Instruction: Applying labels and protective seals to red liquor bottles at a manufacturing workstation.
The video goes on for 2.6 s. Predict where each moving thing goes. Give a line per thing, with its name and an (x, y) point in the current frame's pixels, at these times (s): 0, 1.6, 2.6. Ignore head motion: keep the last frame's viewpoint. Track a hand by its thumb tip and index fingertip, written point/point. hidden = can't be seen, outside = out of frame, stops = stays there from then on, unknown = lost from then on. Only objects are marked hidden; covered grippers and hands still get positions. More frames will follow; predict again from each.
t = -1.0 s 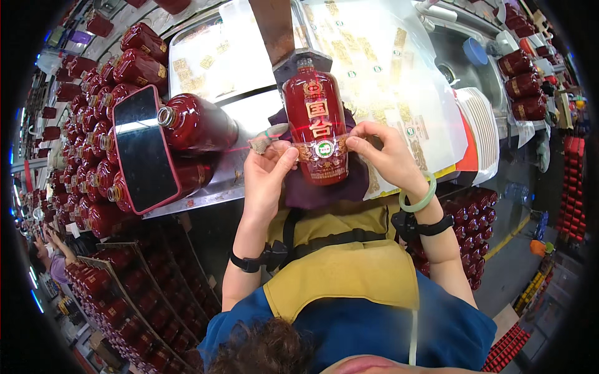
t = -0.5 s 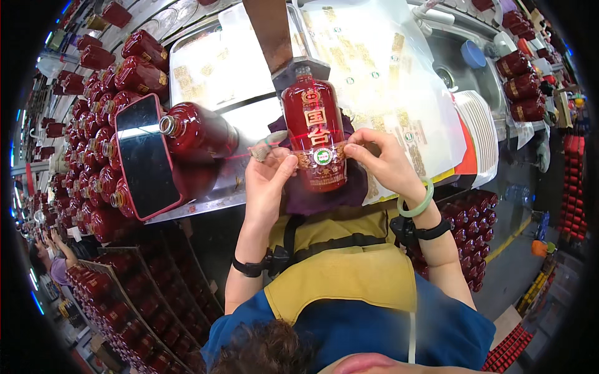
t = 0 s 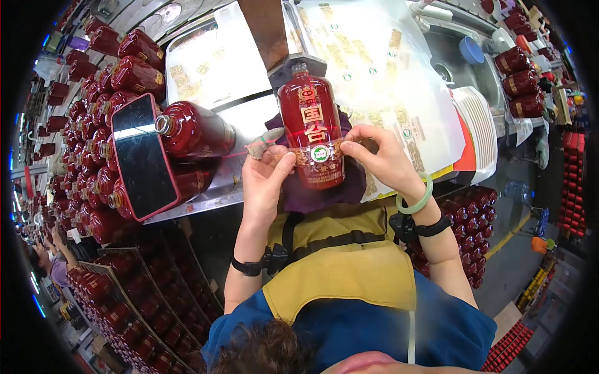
gold label strip with green emblem: (319, 153) (308, 145) (314, 152)
left hand: (291, 156)/(281, 133) (331, 192)/(286, 142) (310, 150)/(283, 118)
right hand: (344, 147)/(348, 149) (316, 187)/(340, 114) (332, 147)/(334, 122)

